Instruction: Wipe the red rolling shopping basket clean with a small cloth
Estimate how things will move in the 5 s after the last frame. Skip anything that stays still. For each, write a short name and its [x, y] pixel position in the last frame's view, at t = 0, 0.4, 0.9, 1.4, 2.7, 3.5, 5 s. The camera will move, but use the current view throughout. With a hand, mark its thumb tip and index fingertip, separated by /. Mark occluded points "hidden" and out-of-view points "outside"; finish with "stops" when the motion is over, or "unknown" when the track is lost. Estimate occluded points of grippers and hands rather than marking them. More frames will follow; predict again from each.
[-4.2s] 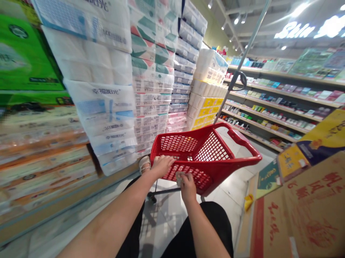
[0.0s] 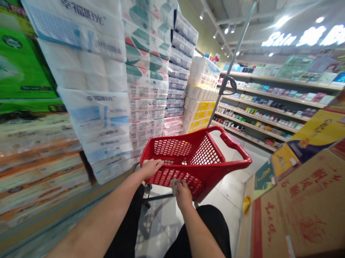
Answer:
small grey cloth: hidden [179, 181] [188, 181] [188, 180] [183, 177] [182, 179] [180, 180]
left hand: [163, 162]/[161, 167] [169, 163]/[171, 162] [175, 162]/[175, 164] [170, 160]/[170, 162] [173, 164]/[173, 166] [172, 164]/[174, 165] [176, 166]/[179, 165]

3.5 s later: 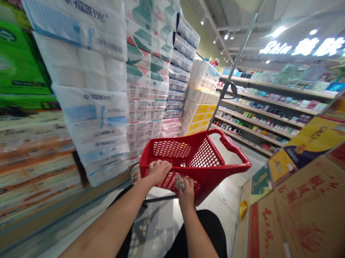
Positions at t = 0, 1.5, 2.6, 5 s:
small grey cloth: [180, 183] [177, 184] [191, 185] [190, 195]
right hand: [180, 188]/[179, 179] [179, 187]/[177, 180] [191, 189]/[192, 183] [193, 188]/[195, 191]

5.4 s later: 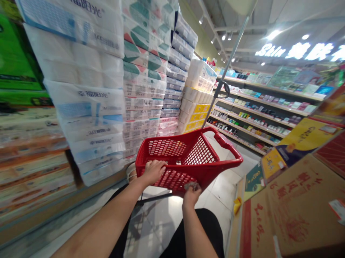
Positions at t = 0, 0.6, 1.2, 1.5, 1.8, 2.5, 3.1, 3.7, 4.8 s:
small grey cloth: [190, 187] [184, 180] [176, 179] [177, 177] [176, 176] [170, 179] [170, 185] [182, 181] [188, 184]
right hand: [191, 186]/[193, 182] [183, 183]/[185, 178] [176, 187]/[174, 178] [177, 185]/[175, 176] [176, 184]/[175, 174] [170, 187]/[165, 180] [172, 192]/[166, 184] [181, 187]/[179, 180] [188, 186]/[188, 180]

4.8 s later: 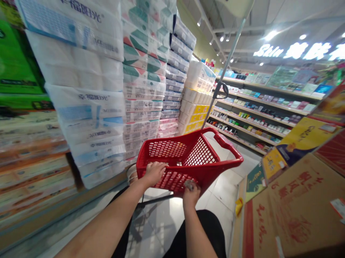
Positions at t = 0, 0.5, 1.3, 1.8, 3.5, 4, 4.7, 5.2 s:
small grey cloth: [189, 185] [176, 183] [162, 186] hidden [191, 185] [186, 181] [173, 185] [172, 180]
right hand: [189, 187]/[189, 182] [176, 188]/[175, 179] [165, 190]/[158, 183] unknown

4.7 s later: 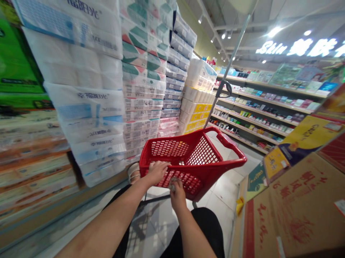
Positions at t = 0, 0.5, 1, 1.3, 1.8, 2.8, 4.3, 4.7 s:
small grey cloth: [173, 184] [172, 179] [164, 189] [168, 187] [172, 183] [176, 183] [180, 190] [182, 186]
right hand: [175, 191]/[170, 183] [173, 188]/[169, 179] [168, 194]/[163, 183] [171, 193]/[167, 182] [173, 191]/[170, 180] [177, 189]/[175, 179] [181, 192]/[179, 185] [183, 189]/[182, 181]

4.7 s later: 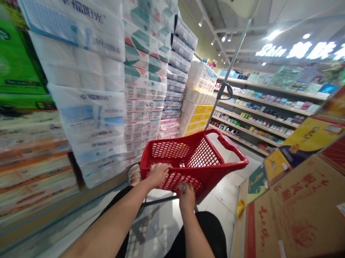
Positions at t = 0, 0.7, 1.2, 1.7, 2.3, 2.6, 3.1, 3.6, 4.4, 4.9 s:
red rolling shopping basket: [187, 165] [187, 164] [187, 164] [188, 164] [188, 164] [188, 164] [189, 165] [191, 165] [199, 165] [200, 165]
small grey cloth: [183, 187] [204, 179] [194, 177] [195, 177] [184, 177] [183, 177] [186, 176] [176, 178] [180, 180] [167, 183]
left hand: [168, 169]/[172, 167] [168, 168]/[172, 167] [168, 169]/[172, 167] [168, 169]/[172, 168] [168, 169]/[172, 167] [169, 169]/[172, 168] [163, 165]/[167, 161] [157, 170]/[158, 173] [165, 175]/[169, 174] [167, 171]/[171, 174]
right hand: [183, 191]/[183, 183] [204, 181]/[207, 177] [195, 180]/[198, 172] [195, 179]/[198, 171] [187, 180]/[186, 171] [186, 180]/[184, 171] [186, 179]/[185, 170] [179, 182]/[177, 172] [178, 183]/[177, 175] [171, 188]/[168, 177]

